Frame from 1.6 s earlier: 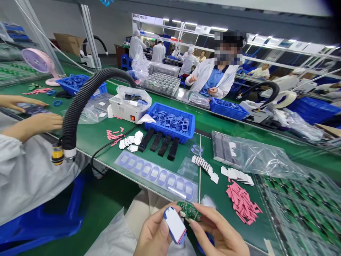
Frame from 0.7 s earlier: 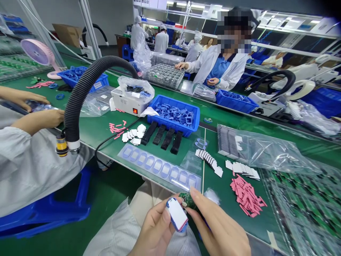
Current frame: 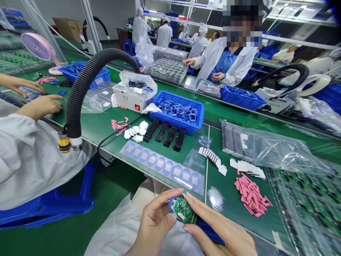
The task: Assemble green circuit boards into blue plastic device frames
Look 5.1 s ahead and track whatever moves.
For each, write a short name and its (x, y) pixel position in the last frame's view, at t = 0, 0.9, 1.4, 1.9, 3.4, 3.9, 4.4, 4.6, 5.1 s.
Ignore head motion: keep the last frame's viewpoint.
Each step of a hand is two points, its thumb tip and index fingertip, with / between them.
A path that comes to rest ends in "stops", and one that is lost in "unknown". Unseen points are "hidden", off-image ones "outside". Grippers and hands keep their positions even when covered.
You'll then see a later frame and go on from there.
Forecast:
green circuit board: (184, 211) (182, 212) (183, 214) (181, 208) (190, 228) (190, 225) (192, 224) (192, 226) (192, 229)
blue plastic device frame: (176, 208) (174, 208) (176, 209) (178, 201) (188, 217) (191, 213) (191, 212) (191, 214) (191, 218)
left hand: (175, 215)/(179, 194) (176, 218)/(178, 198) (177, 220)/(179, 202) (179, 219)/(176, 202) (182, 224)/(188, 209) (183, 218)/(191, 211) (194, 242)/(190, 205) (192, 242)/(188, 210) (202, 243)/(198, 218)
right hand: (189, 222)/(186, 200) (187, 223)/(184, 201) (188, 223)/(180, 205) (189, 215)/(183, 202) unknown

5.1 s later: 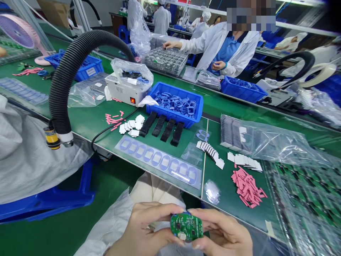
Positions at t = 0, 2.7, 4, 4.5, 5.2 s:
blue plastic device frame: (185, 219) (339, 109) (339, 109) (339, 109) hidden
small dark LCD glass: hidden (173, 197) (210, 225) (215, 228) (204, 196)
right hand: (189, 248)/(190, 215) (175, 186)/(169, 198) (214, 226)/(212, 226) (230, 233)/(213, 226) (225, 194)/(218, 187)

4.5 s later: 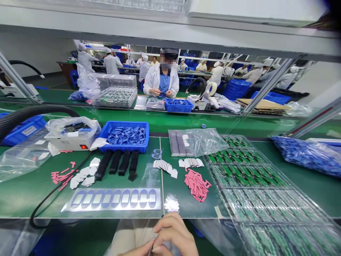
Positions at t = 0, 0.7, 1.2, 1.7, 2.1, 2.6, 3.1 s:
small dark LCD glass: (151, 250) (146, 222) (144, 243) (133, 253) (134, 254) (138, 254) (134, 229)
right hand: (157, 248)/(153, 248) (176, 206)/(172, 202) (142, 241)/(137, 228) (143, 242)/(148, 244) (142, 236)/(141, 246) (143, 237)/(143, 246) (172, 218)/(173, 221)

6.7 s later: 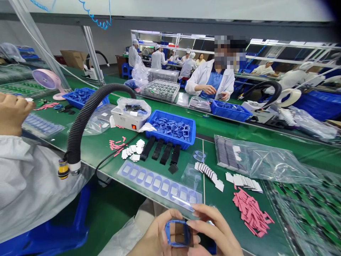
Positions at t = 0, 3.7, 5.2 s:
right hand: (195, 250)/(191, 225) (227, 229)/(224, 226) (79, 191)/(74, 192)

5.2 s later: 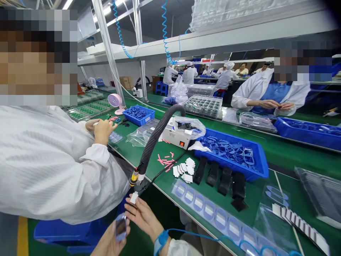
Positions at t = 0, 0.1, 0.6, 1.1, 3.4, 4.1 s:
small dark LCD glass: hidden (129, 205) (116, 216) (147, 204) (131, 195) (120, 199)
blue plastic device frame: hidden (129, 206) (116, 216) (147, 205) (131, 195) (120, 199)
white backlight panel: (134, 198) (139, 203) (131, 193) (163, 233) hidden (135, 197)
right hand: (136, 197)/(131, 196) (139, 201)/(136, 199) (133, 193)/(129, 192) (166, 237)/(159, 228) unknown

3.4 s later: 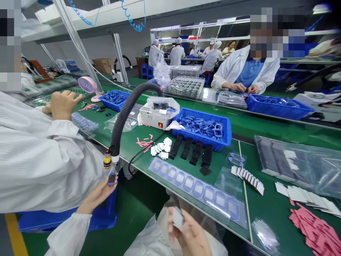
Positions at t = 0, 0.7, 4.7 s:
small dark LCD glass: (112, 178) (98, 183) hidden
blue plastic device frame: (112, 178) (98, 184) hidden
left hand: (111, 179)/(115, 171) (101, 182)/(102, 178) unknown

